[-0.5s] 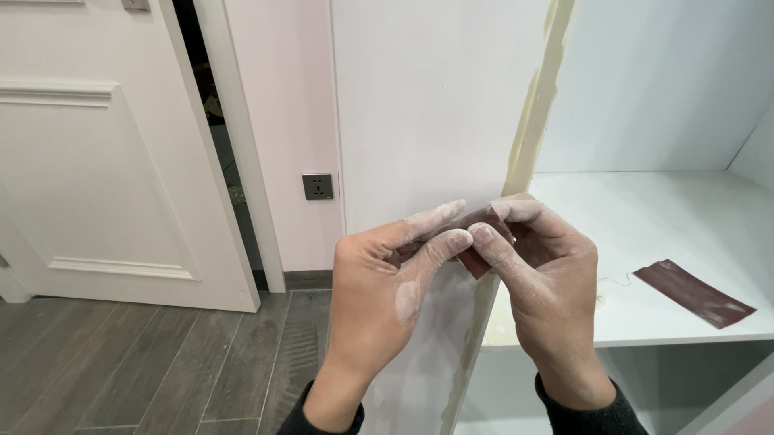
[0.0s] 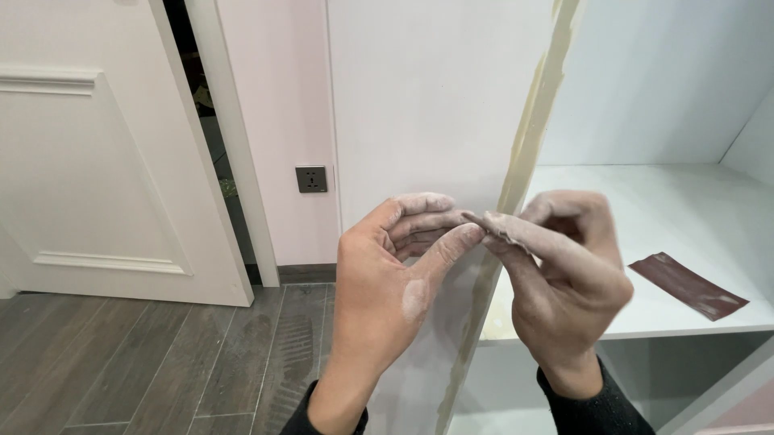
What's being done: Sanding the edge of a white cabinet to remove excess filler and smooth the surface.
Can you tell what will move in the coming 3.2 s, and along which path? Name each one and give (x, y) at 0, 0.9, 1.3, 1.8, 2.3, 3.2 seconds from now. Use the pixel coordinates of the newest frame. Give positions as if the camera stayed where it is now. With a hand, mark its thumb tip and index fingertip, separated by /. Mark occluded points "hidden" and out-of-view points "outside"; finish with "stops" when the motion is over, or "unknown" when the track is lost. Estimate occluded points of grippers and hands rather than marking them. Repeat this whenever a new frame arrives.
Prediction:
folded brown sandpaper piece: (493, 231) (542, 227) (565, 243) (584, 237) (592, 236) (609, 215)
left hand: (476, 232)/(458, 208) (495, 239)/(499, 218) (506, 274)/(462, 188) (491, 281)/(458, 213) (529, 242)/(472, 166) (559, 136)/(479, 48)
right hand: (488, 226)/(500, 220) (519, 226)/(529, 234) (540, 245)/(554, 247) (565, 235)/(572, 238) (571, 237)/(575, 244) (588, 213)/(593, 210)

